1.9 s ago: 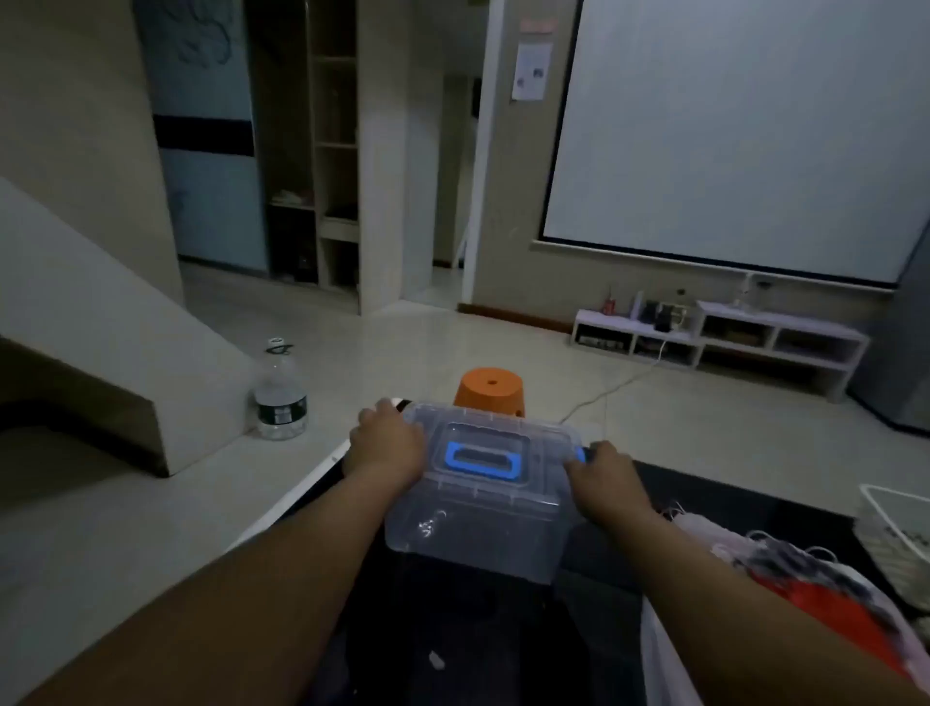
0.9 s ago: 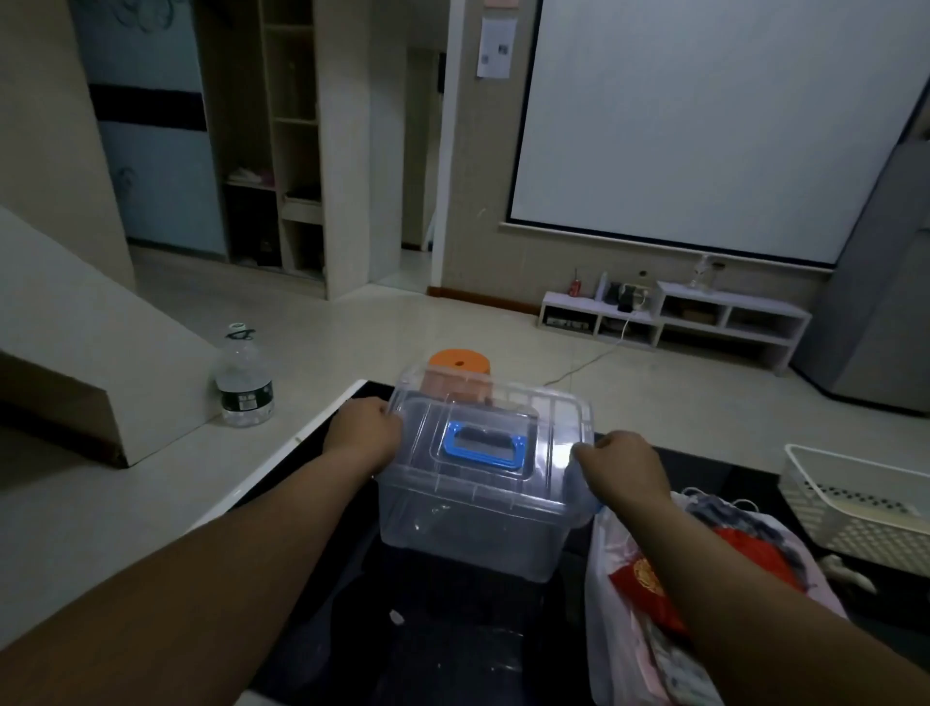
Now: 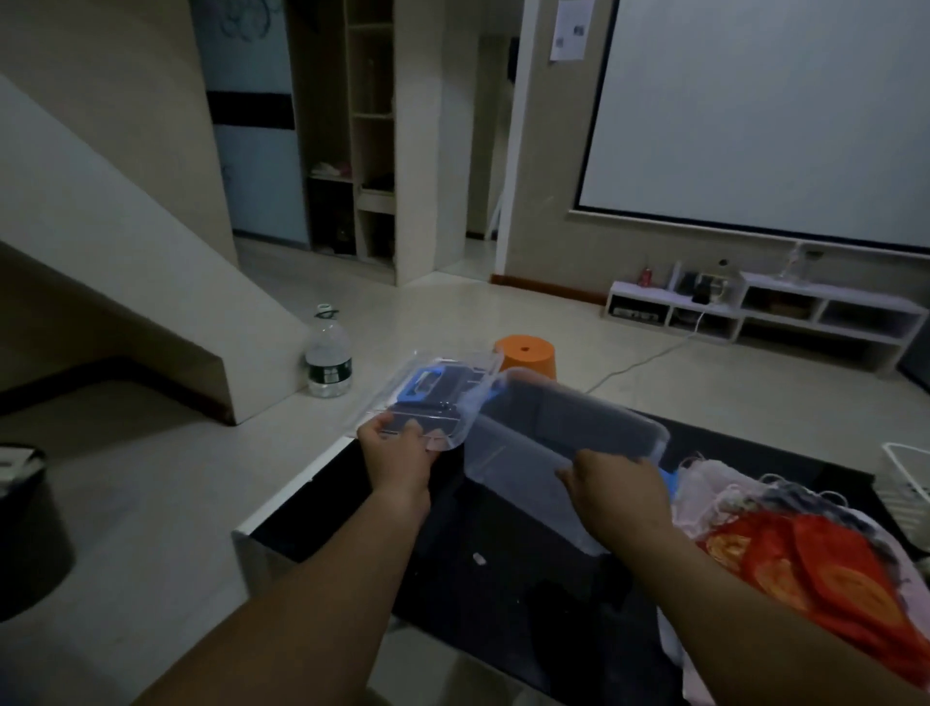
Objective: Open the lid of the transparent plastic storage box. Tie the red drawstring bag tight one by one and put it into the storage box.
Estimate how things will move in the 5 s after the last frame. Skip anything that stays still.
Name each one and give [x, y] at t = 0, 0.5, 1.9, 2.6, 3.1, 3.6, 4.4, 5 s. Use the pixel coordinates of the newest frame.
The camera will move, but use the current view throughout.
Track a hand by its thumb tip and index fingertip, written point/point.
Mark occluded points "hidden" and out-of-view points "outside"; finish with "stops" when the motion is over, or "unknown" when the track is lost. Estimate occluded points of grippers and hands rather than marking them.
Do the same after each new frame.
clear plastic lid with blue handle: [432, 396] [452, 460] [435, 457] stops
transparent plastic storage box: [559, 454] [579, 448] [615, 478] stops
red drawstring bag with gold emblem: [854, 585] [854, 585] [854, 585] [851, 551] [891, 640] [833, 633] [823, 632] [839, 641]
left hand: [417, 431]/[392, 416] [468, 529]/[476, 522] [829, 595]/[814, 582] [838, 550]/[861, 539] [902, 624]/[880, 607] [804, 530]/[830, 556] [736, 529]/[790, 565] [866, 530]/[862, 558]
right hand: [558, 461]/[583, 483] [508, 468]/[519, 429] outside [896, 529]/[885, 559] [915, 597]/[881, 592] [882, 560]/[848, 556] outside [921, 508]/[865, 533]

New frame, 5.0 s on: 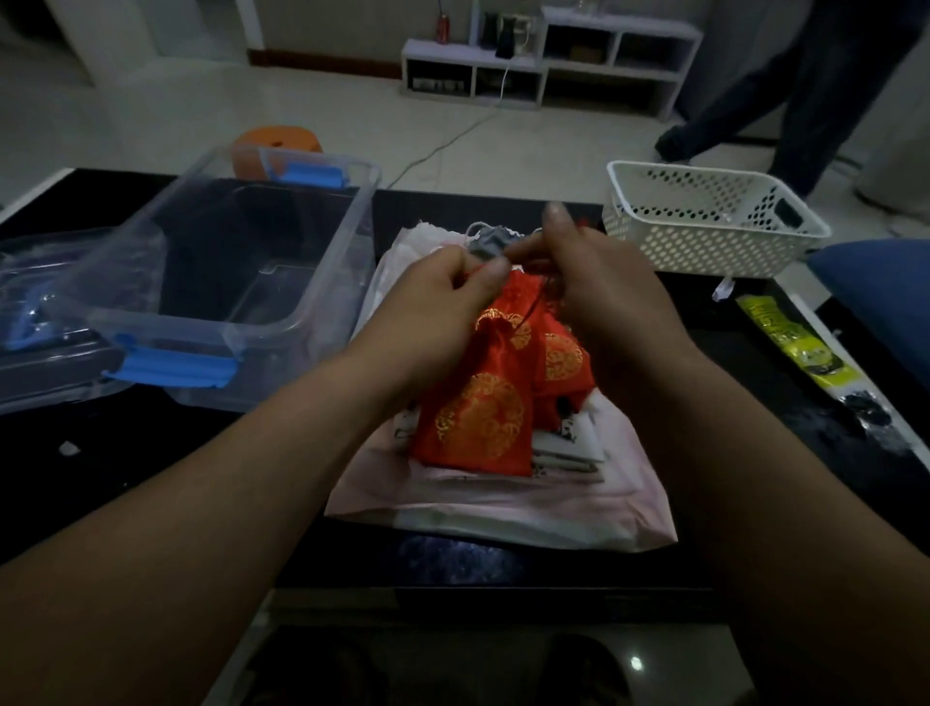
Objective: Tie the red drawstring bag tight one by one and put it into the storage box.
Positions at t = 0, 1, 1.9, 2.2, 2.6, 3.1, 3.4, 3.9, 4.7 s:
red drawstring bag with gold emblem: [480, 396] [495, 407] [482, 432] [476, 434] [464, 429] [464, 416] [464, 419] [468, 431] [475, 436]
left hand: [503, 255]/[503, 293] [497, 265]/[511, 292] [464, 257]/[473, 292] [515, 252]/[520, 274] [501, 310]/[508, 265] [482, 323]/[483, 323] [496, 331]/[493, 353] [501, 353]/[496, 362] [500, 345]/[484, 350]
right hand: [556, 206]/[505, 261] [501, 322]/[494, 331] [500, 330]/[496, 339] [496, 338]/[485, 350] [503, 324]/[503, 354] [513, 327]/[511, 335] [509, 333]/[507, 334] [509, 338]/[505, 337] [506, 336]/[500, 329]

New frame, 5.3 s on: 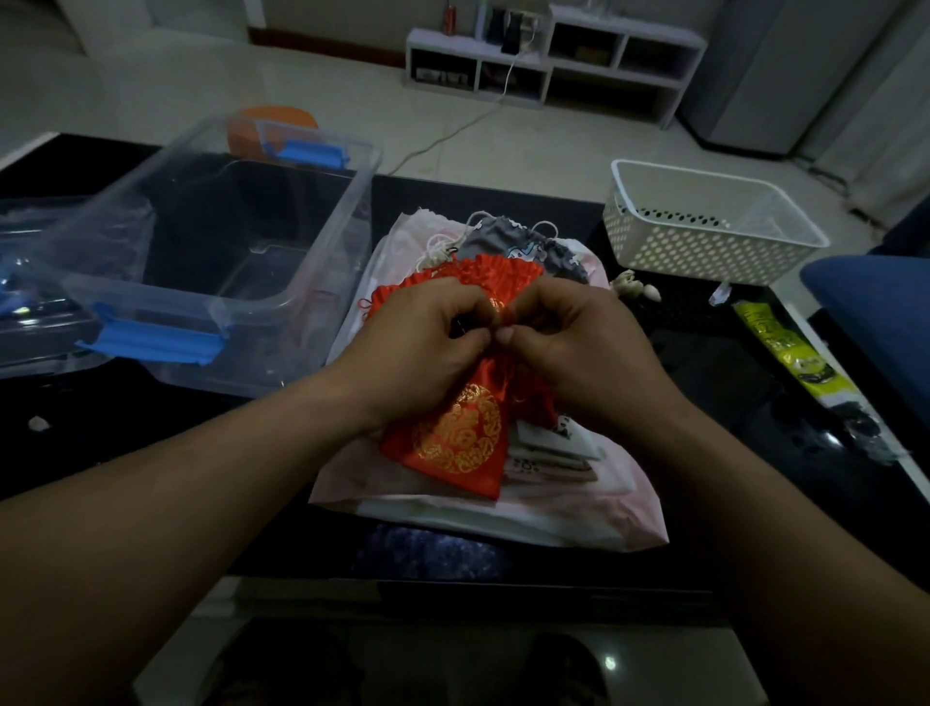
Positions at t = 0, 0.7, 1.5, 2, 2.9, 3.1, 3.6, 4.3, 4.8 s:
red drawstring bag with gold emblem: [456, 426] [495, 413] [389, 271] [249, 340] stops
red drawstring bag with gold emblem: [491, 281] [491, 281] [491, 281] [491, 281] [406, 306] [471, 342] [514, 340] [504, 385] [494, 384]
left hand: [487, 334]/[494, 337] [465, 348]/[449, 355] [318, 170]/[308, 179] [179, 168]/[165, 138] [407, 375]/[401, 335] [435, 336]/[426, 344] [481, 328]/[449, 344] [489, 307]/[501, 330] [419, 300]/[446, 318]
right hand: [503, 332]/[501, 330] [518, 326]/[520, 330] [387, 231]/[374, 249] [268, 157]/[292, 161] [430, 286]/[445, 311] [506, 326]/[515, 349] [532, 317]/[528, 315] [543, 289]/[514, 296] [575, 306]/[547, 312]

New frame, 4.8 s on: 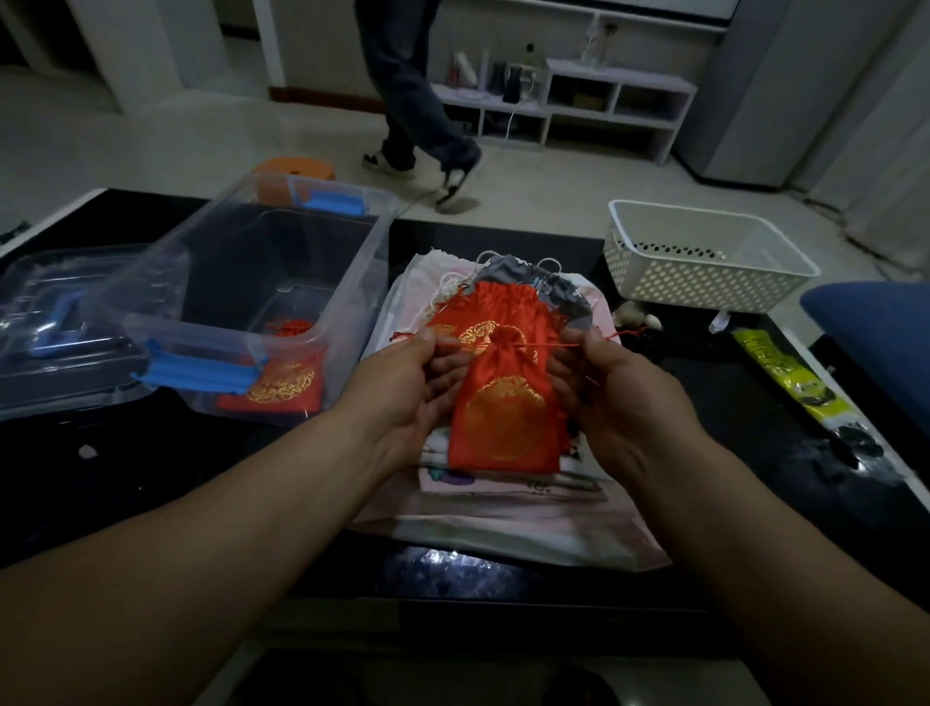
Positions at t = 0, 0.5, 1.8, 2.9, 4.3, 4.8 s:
red drawstring bag with gold emblem: [506, 408] [492, 419] [486, 434] [492, 459] [512, 461] [524, 462]
left hand: [434, 333]/[460, 349] [477, 301]/[493, 321] [467, 304]/[490, 323] [495, 353]/[486, 363] [499, 376]/[486, 380] [496, 378]/[490, 383]
right hand: [578, 336]/[553, 341] [555, 315]/[532, 335] [511, 350]/[500, 365] [508, 356]/[508, 375] [508, 364]/[505, 366] [506, 366]/[508, 370]

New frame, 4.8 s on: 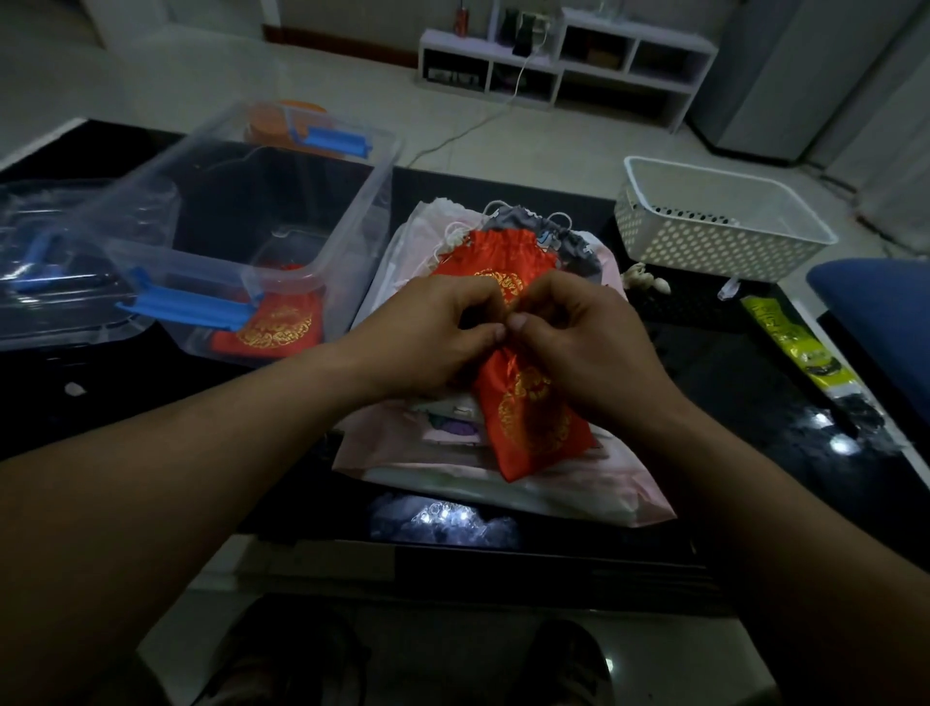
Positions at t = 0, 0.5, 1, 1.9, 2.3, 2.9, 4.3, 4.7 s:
red drawstring bag with gold emblem: [529, 413] [529, 415] [529, 421] [532, 415] [531, 414] [495, 326] [272, 291] [272, 291]
red drawstring bag with gold emblem: [497, 265] [497, 265] [497, 265] [497, 265] [497, 265] [497, 265] [497, 265] [485, 286]
left hand: [503, 329]/[496, 334] [502, 331]/[502, 338] [502, 342]/[495, 341] [490, 341]/[477, 341] [489, 334]/[472, 340] [491, 277]/[496, 283] [461, 264]/[476, 252] [452, 288]/[437, 275]
right hand: [514, 316]/[516, 320] [511, 319]/[512, 323] [511, 325]/[516, 327] [507, 324]/[522, 338] [534, 327]/[542, 340] [528, 270]/[507, 308] [573, 282]/[567, 310] [508, 291]/[517, 327]

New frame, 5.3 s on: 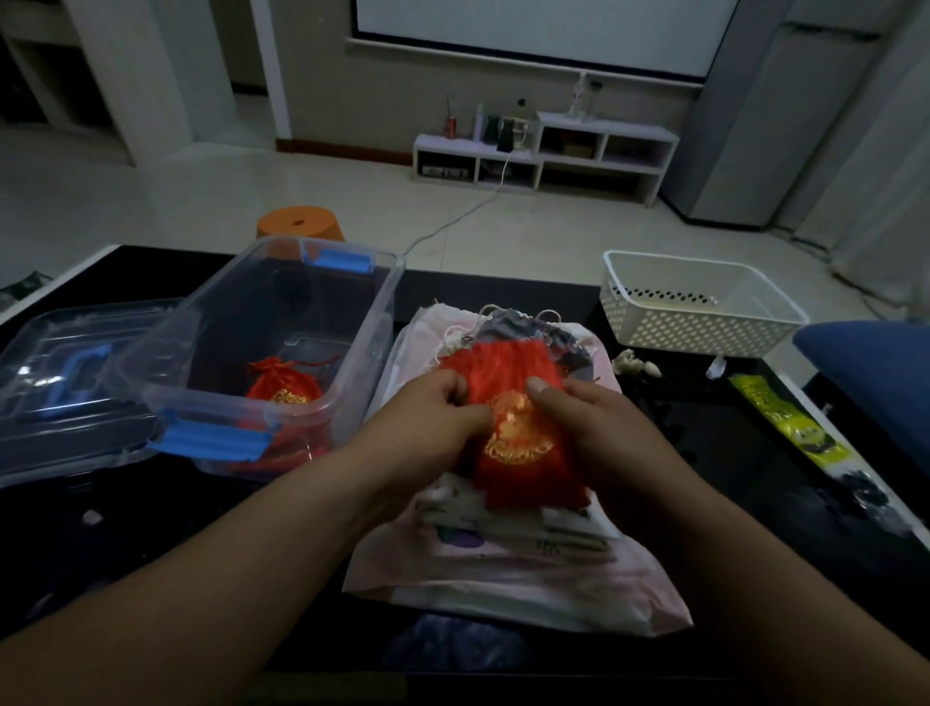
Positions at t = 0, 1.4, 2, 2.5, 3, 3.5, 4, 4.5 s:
red drawstring bag with gold emblem: [516, 419] [528, 468] [528, 468] [531, 475] [524, 482] [510, 493] [509, 495] [504, 523]
left hand: [502, 415]/[492, 411] [450, 353]/[502, 380] [416, 365]/[470, 390] [546, 339]/[560, 371] [516, 317]/[542, 348] [493, 315]/[527, 346] [467, 341]/[501, 359] [525, 330]/[549, 346]
right hand: [527, 385]/[513, 398] [617, 377]/[572, 385] [646, 387]/[606, 397] [557, 304]/[525, 298] [538, 377]/[513, 368] [525, 402]/[519, 410] [533, 397]/[528, 400] [502, 421]/[494, 435]

